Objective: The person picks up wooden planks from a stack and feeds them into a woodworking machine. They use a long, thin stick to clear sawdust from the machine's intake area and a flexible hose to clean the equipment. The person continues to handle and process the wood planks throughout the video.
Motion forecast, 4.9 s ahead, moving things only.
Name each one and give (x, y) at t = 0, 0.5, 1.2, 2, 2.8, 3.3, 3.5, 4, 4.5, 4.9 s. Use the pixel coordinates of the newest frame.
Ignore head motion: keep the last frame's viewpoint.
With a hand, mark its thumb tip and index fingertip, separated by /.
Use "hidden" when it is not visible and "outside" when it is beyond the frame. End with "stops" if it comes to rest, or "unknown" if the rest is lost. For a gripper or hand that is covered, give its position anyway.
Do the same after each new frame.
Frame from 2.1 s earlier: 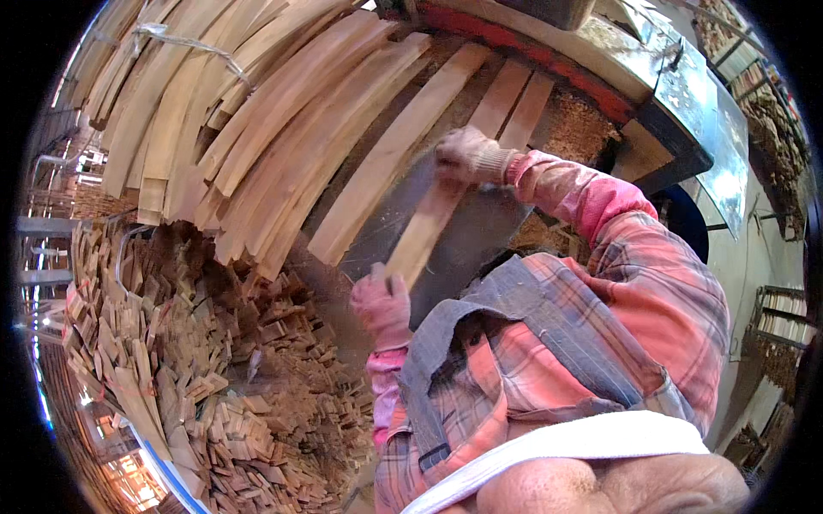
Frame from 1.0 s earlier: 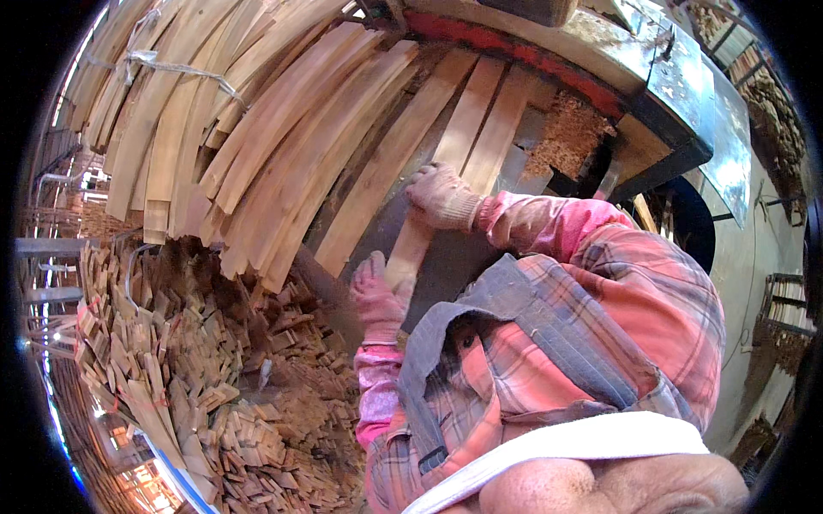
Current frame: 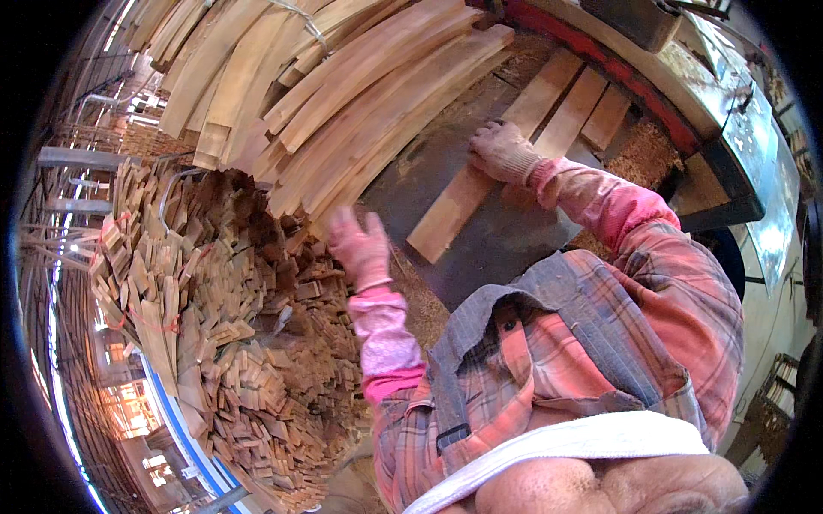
wooden plank: (495, 154) (526, 152) (558, 144) (574, 143) (574, 143) hidden hidden hidden hidden hidden
narrow wooden plank: hidden hidden (419, 126) (449, 144) (549, 162) (572, 121) stops
wide wooden plank: hidden hidden hidden (401, 130) (418, 120) (435, 148) (473, 176) (525, 166) (540, 152) (591, 86)
narrow wooden plank: hidden hidden hidden hidden hidden hidden (418, 143) (418, 143) (422, 145) (470, 167)
left hand: (372, 218)/(343, 208) (359, 194)/(341, 185) (311, 196)/(297, 205) (360, 240)/(338, 239) (355, 211)/(324, 188) (369, 220)/(366, 221) (413, 237)/(409, 237) (371, 237)/(350, 209) (367, 222)/(362, 210) (402, 239)/(400, 234)
right hand: (476, 161)/(480, 150) (518, 144)/(519, 137) (557, 112)/(558, 105) (539, 63)/(548, 58) (555, 124)/(554, 115) (550, 110)/(545, 99) (491, 151)/(481, 136) (538, 124)/(538, 119) (540, 109)/(538, 99) (462, 161)/(464, 153)

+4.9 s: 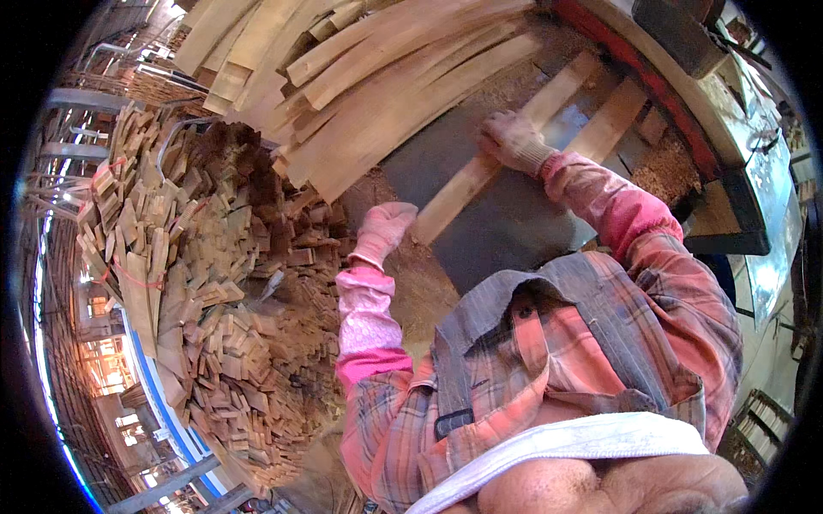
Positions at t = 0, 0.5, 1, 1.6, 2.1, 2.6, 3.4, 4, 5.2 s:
narrow wooden plank: (502, 149) (568, 145) (638, 116) (638, 116) (638, 116) (638, 116) hidden hidden hidden
reddish wooden plank: (405, 39) (418, 22) (427, 36) (538, 132) (576, 135) (644, 92) (644, 92) (644, 92) hidden
reddish wooden plank: hidden hidden hidden (434, 32) (451, 43) (541, 96) (584, 125) (608, 103) hidden
short wooden plank: hidden hidden hidden hidden hidden (426, 31) (411, 22) (507, 79) (599, 135)
wooden plank: hidden hidden hidden hidden hidden hidden (447, 42) (447, 42) (425, 115)
left hand: (412, 214)/(410, 208) (354, 88)/(317, 59) (367, 108)/(361, 107) (372, 88)/(344, 52) (391, 121)/(364, 89) (466, 155)/(447, 130) (372, 81)/(337, 65) (458, 152)/(426, 129) (442, 138)/(409, 115)
right hand: (486, 143)/(488, 135) (581, 112)/(584, 110) (556, 84)/(559, 77) (519, 123)/(526, 118) (585, 109)/(589, 106) (474, 126)/(469, 102) (584, 101)/(586, 98) (481, 116)/(479, 108) (603, 97)/(606, 94)

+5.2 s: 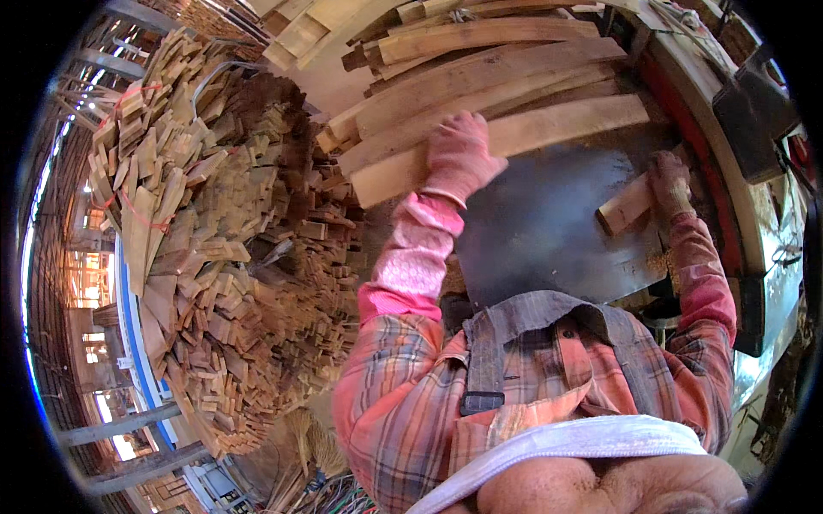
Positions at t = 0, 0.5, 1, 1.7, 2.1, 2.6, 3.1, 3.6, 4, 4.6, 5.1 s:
wooden plank: (502, 137) (557, 182) (617, 205) (609, 250) (609, 250) (609, 250) (609, 250) (609, 250) (609, 250) hidden hidden
short wooden plank: (486, 85) (466, 84) (446, 83) (602, 158) (588, 193) (620, 191) (605, 166) (637, 164) (610, 133) (612, 138) (587, 118)
left hand: (502, 161)/(477, 127) (522, 137)/(495, 96) (465, 134)/(436, 94) (540, 214)/(528, 179) (518, 222)/(505, 184) (564, 248)/(564, 220) (543, 224)/(545, 189) (577, 227)/(566, 204) (554, 191)/(537, 169) (564, 212)/(545, 189) (510, 151)/(504, 127)
right hand: (656, 167)/(659, 164) (556, 162)/(558, 154) (637, 158)/(641, 157) (553, 173)/(554, 159) (610, 159)/(607, 145) (591, 229)/(589, 208) (596, 194)/(595, 177) (575, 183)/(576, 176) (538, 139)/(540, 131) (548, 158)/(551, 154) (519, 126)/(526, 119)

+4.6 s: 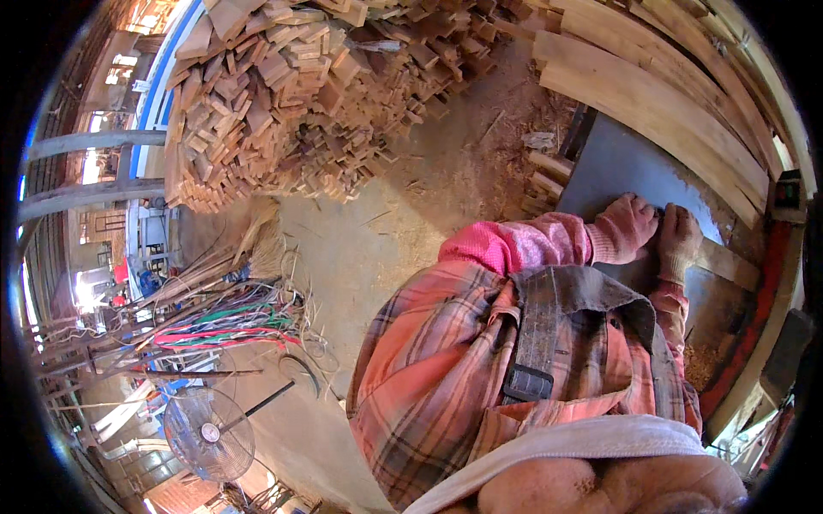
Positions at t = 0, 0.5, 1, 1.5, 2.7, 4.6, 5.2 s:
short wooden plank: (718, 260) (728, 223) (756, 301) (746, 312) (773, 406) stops
pale wooden plank: (669, 122) (669, 122) (669, 122) (692, 128) (693, 311) (743, 422) (743, 422)
pale wooden plank: hidden hidden (706, 178) (706, 178) (706, 178) (723, 301) (713, 304)
left hand: (641, 250)/(648, 221) (657, 172)/(673, 155) (635, 172)/(663, 129) (577, 80)/(596, 44) (586, 268)/(611, 248) (621, 225)/(612, 234) (603, 250)/(627, 234)
right hand: (670, 208)/(673, 209) (678, 167)/(686, 170) (658, 181)/(662, 187) (663, 184)/(666, 186) (688, 266)/(693, 266) (649, 245)/(660, 236) (684, 249)/(690, 248)

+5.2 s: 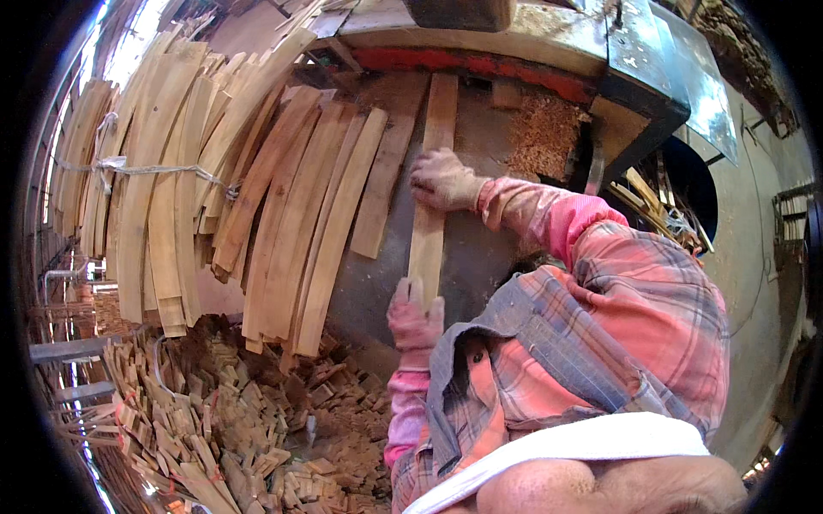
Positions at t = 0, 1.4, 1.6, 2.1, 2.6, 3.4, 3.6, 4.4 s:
pale wooden plank: (432, 186) (444, 140) (444, 140) (444, 140) hidden hidden hidden hidden
long pale wooden plank: (337, 225) (350, 211) (361, 206) (426, 205) (428, 236) (453, 250) (460, 249) (476, 297)
long pale wooden plank: hidden hidden hidden (327, 241) (334, 231) (407, 255) (415, 260) (461, 293)
left hand: (432, 293)/(414, 274) (334, 313)/(318, 309) (346, 312)/(333, 304) (402, 301)/(386, 290) (315, 322)/(302, 319) (417, 337)/(412, 336) (440, 338)/(419, 335) (503, 370)/(456, 358)
right hand: (419, 194)/(419, 183) (391, 264)/(385, 257) (393, 271)/(380, 261) (406, 250)/(411, 238) (403, 248)/(409, 235) (430, 254)/(422, 245) (439, 254)/(428, 246) (501, 291)/(496, 292)

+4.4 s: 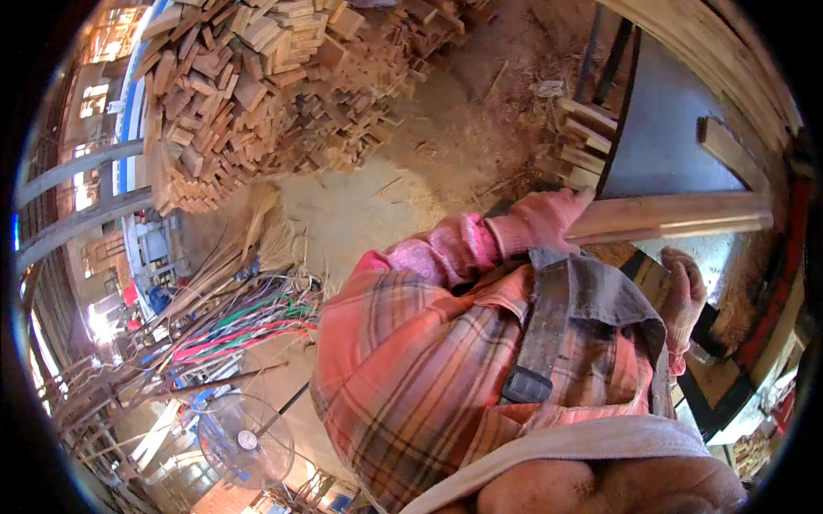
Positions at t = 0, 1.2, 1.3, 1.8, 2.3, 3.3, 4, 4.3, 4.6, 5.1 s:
long pale wooden plank: (662, 229) (449, 174) (436, 169) (434, 164) (496, 156) (554, 224) (584, 219) (601, 217) (583, 200) (448, 220)
long pale wooden plank: (662, 211) (463, 187) (449, 182) (447, 178) (508, 170) (531, 231) (576, 194) (589, 192) (566, 180) (452, 211)
left hand: (573, 251)/(582, 191) (420, 288)/(432, 270) (409, 282)/(421, 264) (404, 259)/(411, 244) (438, 248)/(426, 207) (455, 273)/(475, 254) (488, 293)/(487, 231) (491, 289)/(483, 231) (498, 277)/(495, 236) (471, 223)/(482, 219)
right hand: (671, 260)/(664, 251) (432, 239)/(436, 224) (419, 233)/(422, 220) (414, 218)/(421, 206) (452, 221)/(449, 200) (534, 234)/(517, 208) (549, 228)/(531, 209) (527, 246)/(522, 225) (528, 256)/(535, 235) (521, 292)/(530, 272)

